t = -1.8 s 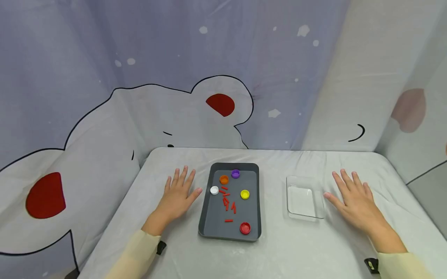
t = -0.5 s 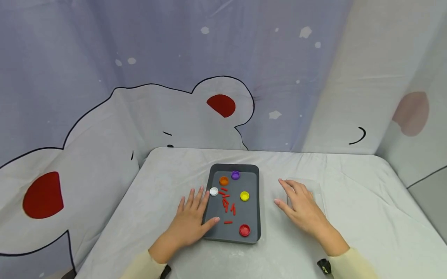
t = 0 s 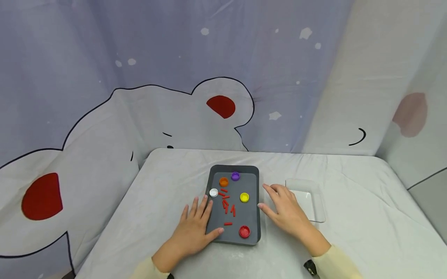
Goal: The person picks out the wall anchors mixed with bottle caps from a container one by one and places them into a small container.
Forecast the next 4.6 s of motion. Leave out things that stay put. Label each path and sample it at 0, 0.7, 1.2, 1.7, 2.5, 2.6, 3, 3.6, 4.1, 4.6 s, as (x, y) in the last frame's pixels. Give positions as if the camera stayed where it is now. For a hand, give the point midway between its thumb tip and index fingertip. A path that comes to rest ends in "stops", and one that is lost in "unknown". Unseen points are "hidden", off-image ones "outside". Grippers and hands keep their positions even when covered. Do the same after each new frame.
red wall anchor: (234, 213) (234, 213) (234, 213) (234, 213) (234, 213) (234, 213) (234, 213) (234, 212) (236, 210) (250, 197)
right hand: (258, 194) (239, 202) (233, 210) (232, 211) (232, 211) (232, 211) (232, 211) (232, 211) (234, 209) (246, 198)

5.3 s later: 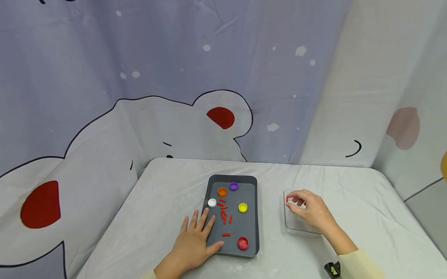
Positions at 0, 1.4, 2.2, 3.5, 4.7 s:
red wall anchor: (287, 200) hidden (289, 211) stops
right hand: (284, 200) (265, 202) (239, 210) (228, 219) (229, 220)

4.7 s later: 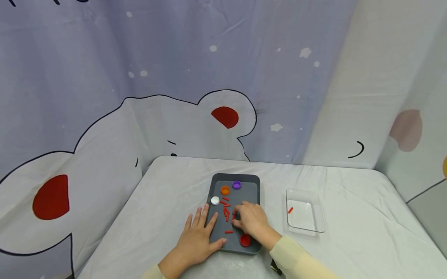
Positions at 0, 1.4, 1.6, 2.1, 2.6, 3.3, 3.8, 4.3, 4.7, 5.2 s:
red wall anchor: (233, 217) (235, 217) (237, 211) (252, 204) (279, 200) (304, 201) (297, 206) stops
right hand: (232, 218) (234, 214) (235, 211) (250, 205) (277, 200) (301, 202) (301, 200) (281, 202) (264, 203) (248, 208)

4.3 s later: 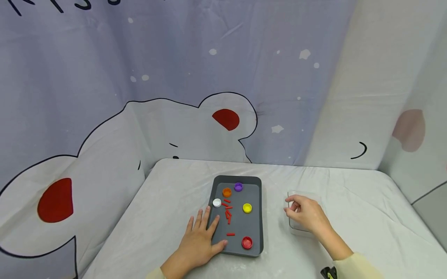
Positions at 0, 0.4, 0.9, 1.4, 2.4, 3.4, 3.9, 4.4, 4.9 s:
right hand: (282, 204) (266, 205) (250, 210) (239, 214) (230, 231) stops

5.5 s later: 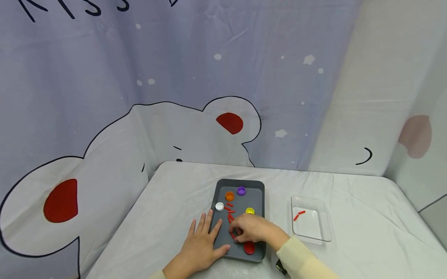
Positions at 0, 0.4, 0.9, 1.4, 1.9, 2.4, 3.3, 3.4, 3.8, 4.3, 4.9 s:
red wall anchor: (233, 236) (233, 234) (241, 225) (259, 216) (282, 211) (301, 211) (309, 225) stops
right hand: (230, 235) (231, 234) (239, 225) (257, 216) (279, 213) (298, 213) (298, 210) (294, 211) (278, 212) (261, 213) (244, 217)

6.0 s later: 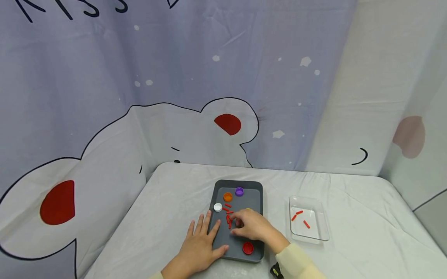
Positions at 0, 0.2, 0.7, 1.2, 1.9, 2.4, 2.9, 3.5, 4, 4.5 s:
red wall anchor: (230, 226) (230, 226) (229, 226) (229, 226) (229, 225) (230, 226) (230, 226) (231, 224) (238, 219) (253, 214)
right hand: (228, 225) (228, 225) (227, 225) (228, 224) (227, 225) (227, 226) (228, 226) (230, 225) (236, 219) (251, 215)

